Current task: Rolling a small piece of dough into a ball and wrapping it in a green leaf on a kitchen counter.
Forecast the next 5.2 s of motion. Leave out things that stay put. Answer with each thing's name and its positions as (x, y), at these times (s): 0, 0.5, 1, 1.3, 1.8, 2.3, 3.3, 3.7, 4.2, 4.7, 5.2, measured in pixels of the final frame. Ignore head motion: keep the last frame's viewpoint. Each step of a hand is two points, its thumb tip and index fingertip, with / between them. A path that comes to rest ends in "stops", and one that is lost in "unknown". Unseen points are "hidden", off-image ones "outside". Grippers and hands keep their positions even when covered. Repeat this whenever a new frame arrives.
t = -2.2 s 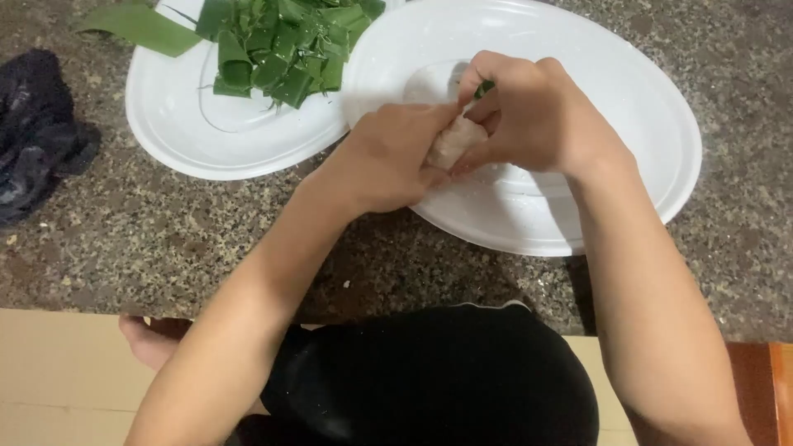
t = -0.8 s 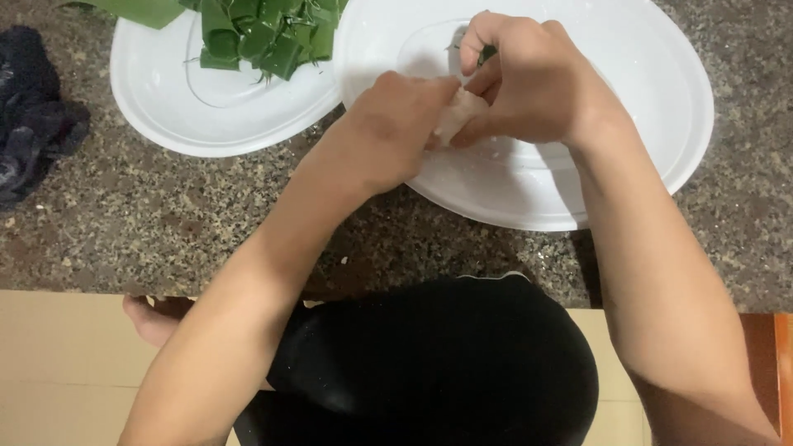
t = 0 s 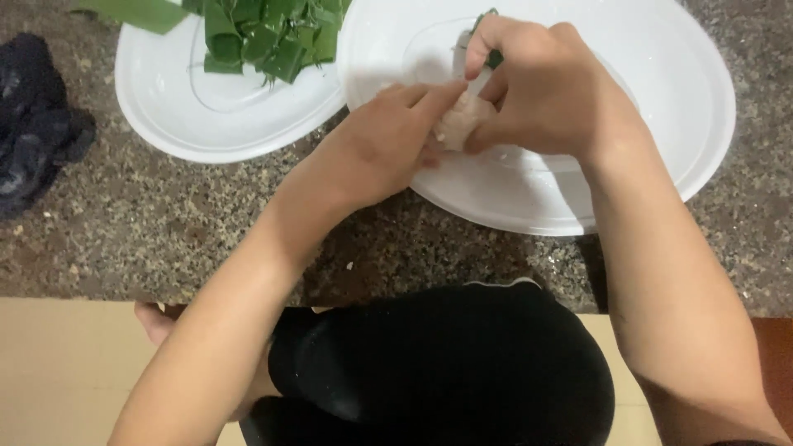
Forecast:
white dough piece: (461, 121) (462, 94) (524, 13) (583, 24) (607, 14) (618, 8) (610, 10) (575, 43) (557, 47) (541, 50) (554, 47)
left hand: (433, 149)/(464, 80) (440, 135)/(450, 54) (523, 36)/outside (545, 56)/(574, 21) (553, 52)/(594, 28) (583, 65)/(611, 39) (460, 40)/(479, 29) (455, 99)/(403, 100) (457, 165)/(431, 154) (462, 166)/(465, 130) (445, 162)/(438, 184)
right hand: (476, 152)/(475, 83) (469, 126)/(486, 55) outside outside outside/(583, 21) outside/(633, 10) outside/(617, 1) outside/(606, 1) unknown

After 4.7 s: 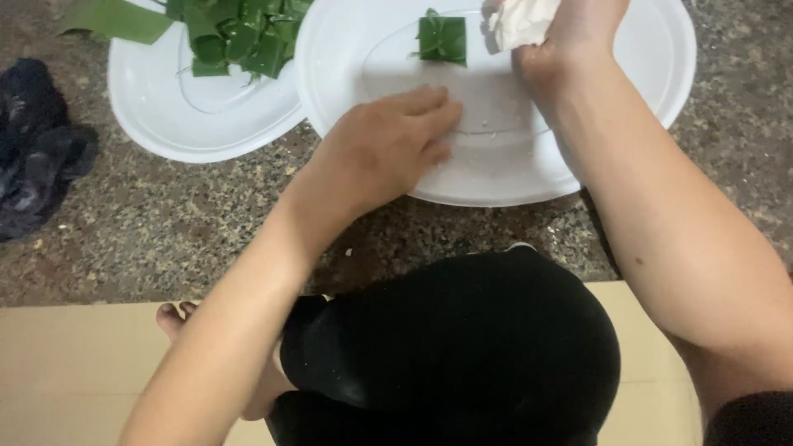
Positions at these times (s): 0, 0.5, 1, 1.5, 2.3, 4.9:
white dough piece: (522, 21) (532, 15) (538, 5) (502, 30) outside outside
left hand: (448, 145)/(448, 110) (428, 142)/(425, 166) (387, 128)/(412, 114) (506, 28)/(477, 8) (527, 2)/outside (456, 22)/outside
right hand: outside outside outside outside/(513, 5) outside outside

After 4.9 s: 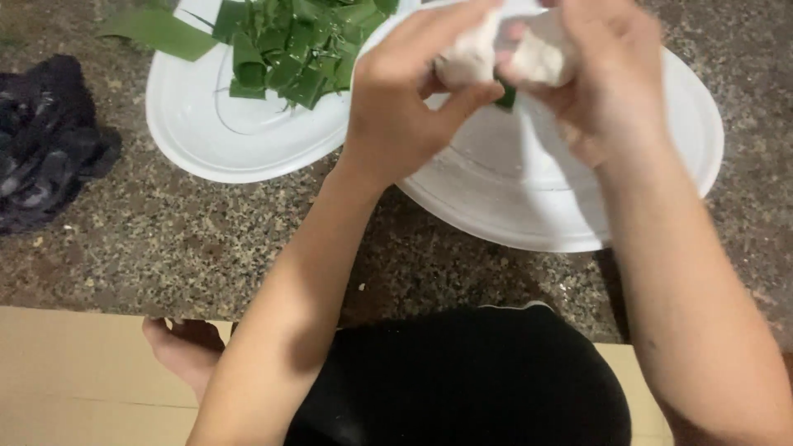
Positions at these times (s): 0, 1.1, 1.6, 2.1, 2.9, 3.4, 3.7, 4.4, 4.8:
white dough piece: (502, 55) (579, 69) (567, 70) (607, 66) (592, 81) (591, 80) (590, 79) (589, 77) (558, 89)
left hand: (501, 86)/(486, 6) (545, 58)/(549, 67) (554, 86)/(592, 51) (625, 72)/(572, 98) (639, 96)/(641, 36) (643, 26)/(633, 4) (632, 20)/outside (505, 184)/(457, 161) (450, 162)/(448, 204)

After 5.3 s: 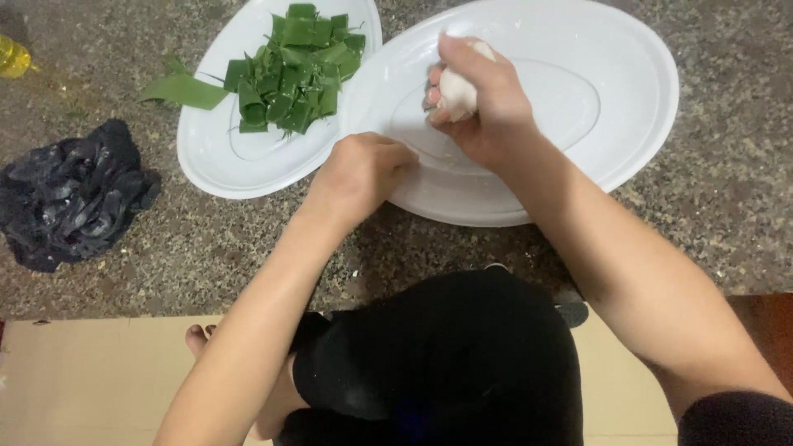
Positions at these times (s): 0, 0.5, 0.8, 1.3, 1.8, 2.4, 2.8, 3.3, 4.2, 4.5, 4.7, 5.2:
white dough piece: (461, 87) (472, 66) (476, 72) (462, 73) (444, 97) (442, 98) (457, 86) (440, 119) (433, 59) (415, 78) (462, 74) (465, 76)
left hand: (406, 160)/(404, 179) (459, 77)/(470, 82) (449, 103)/(428, 26) (440, 109)/(462, 40) (448, 92)/(456, 34) (449, 93)/(464, 31) (470, 96)/(483, 33) (413, 23)/(460, 24) (431, 78)/(436, 15) (441, 84)/(435, 44) (493, 119)/(472, 48) (378, 63)/outside
right hand: (442, 36)/(447, 57) (468, 22)/(462, 43) (440, 65)/(446, 70) (436, 94)/(435, 92) (477, 12)/(424, 94) (460, 16)/(442, 94) (444, 20)/(450, 98) (427, 25)/(395, 92) (497, 14)/(402, 52) (491, 21)/(439, 67) (514, 12)/(420, 37) outside/(442, 82)

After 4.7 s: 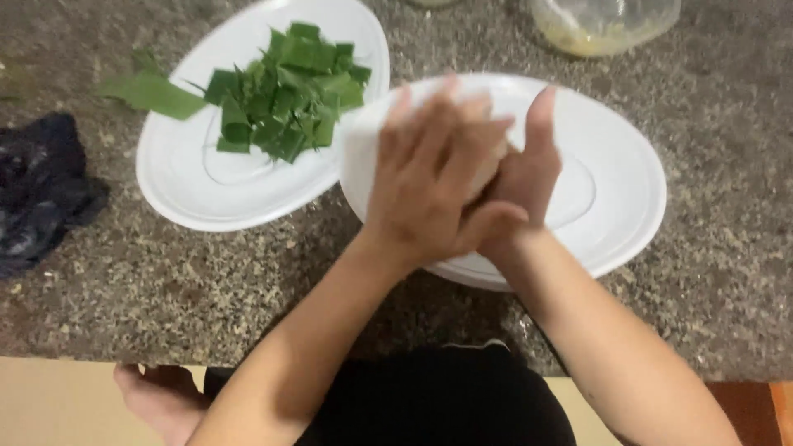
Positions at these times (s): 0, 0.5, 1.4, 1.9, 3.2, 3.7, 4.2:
white dough piece: (486, 155) (497, 168) (456, 194) hidden hidden hidden (428, 113)
left hand: (520, 214)/(500, 130) (403, 138)/(414, 60) (512, 208)/(475, 167) (514, 242)/(511, 127) (561, 209)/(500, 121) (592, 214)/(540, 89) (466, 74)/(480, 104)
right hand: (547, 101)/(443, 106) (569, 82)/(470, 167) (513, 102)/(456, 160) (535, 97)/(443, 118) (558, 121)/(478, 104) (589, 113)/(449, 113) (598, 82)/(426, 64)

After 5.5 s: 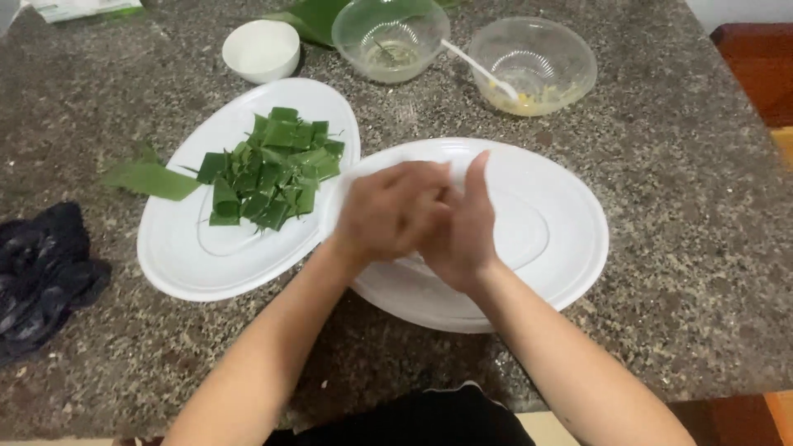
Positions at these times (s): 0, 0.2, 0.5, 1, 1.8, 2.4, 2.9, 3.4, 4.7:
dark crumpled cloth: (43, 279) (43, 279) (43, 279) (43, 279) (43, 279) (43, 279) (43, 279) outside outside
left hand: (453, 213)/(448, 182) (424, 198)/(432, 190) (393, 198)/(383, 209) (404, 239)/(399, 214) (413, 202)/(407, 173) (255, 156)/(247, 145) (514, 291)/(496, 209) (17, 341)/(10, 308) (52, 320)/outside
right hand: (495, 154)/(411, 184) (471, 165)/(377, 179) (477, 134)/(459, 131) (417, 236)/(425, 193) (422, 193)/(426, 186) (444, 163)/(443, 142) (671, 121)/(570, 73) (426, 210)/(433, 134) (326, 254)/(325, 151)

